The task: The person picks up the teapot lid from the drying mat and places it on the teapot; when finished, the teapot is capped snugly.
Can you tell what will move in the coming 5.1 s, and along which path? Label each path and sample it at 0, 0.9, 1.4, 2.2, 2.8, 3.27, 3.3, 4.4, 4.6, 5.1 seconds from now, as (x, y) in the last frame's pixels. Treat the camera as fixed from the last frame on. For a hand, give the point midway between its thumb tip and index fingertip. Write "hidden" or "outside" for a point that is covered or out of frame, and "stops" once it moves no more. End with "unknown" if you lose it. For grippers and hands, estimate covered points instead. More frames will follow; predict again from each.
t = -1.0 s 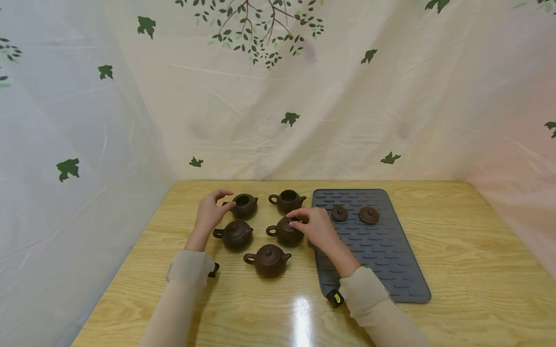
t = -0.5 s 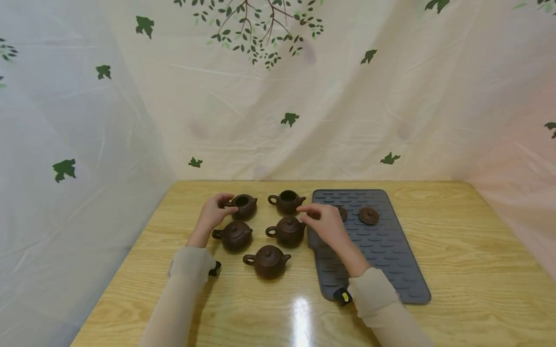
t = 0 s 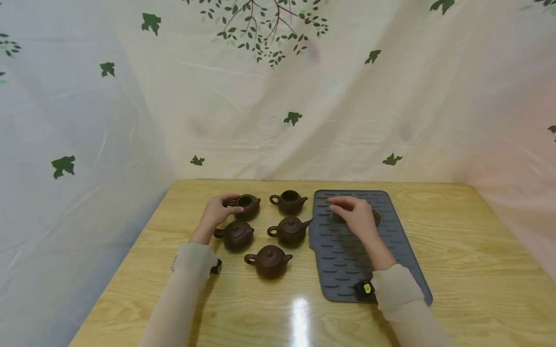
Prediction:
small brown clay teapot lid: (339, 216) (341, 212) (340, 214) (333, 209) (314, 201) (287, 195) (285, 194) (246, 200) stops
right hand: (331, 203) (342, 207) (340, 210) (334, 206) (314, 197) (290, 192) (288, 191) (249, 195) stops

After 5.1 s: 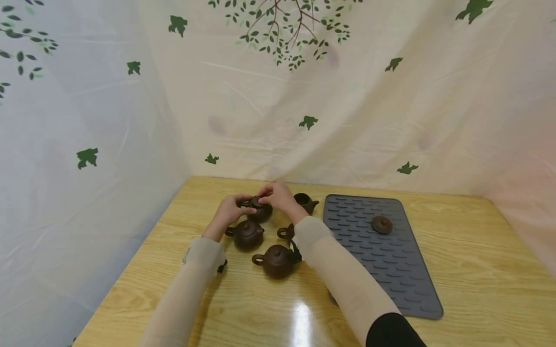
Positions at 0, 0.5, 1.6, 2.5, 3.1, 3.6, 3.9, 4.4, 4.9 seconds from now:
larger brown clay teapot lid: (381, 225) (381, 225) (381, 225) (381, 225) (381, 225) (383, 225) (382, 225) (379, 222) (353, 205)
left hand: (256, 203) (256, 203) (258, 203) (285, 189) (296, 195) stops
right hand: (259, 198) (259, 199) (270, 191) (345, 193) (381, 201) (384, 214) (382, 218) (380, 216) (354, 201)

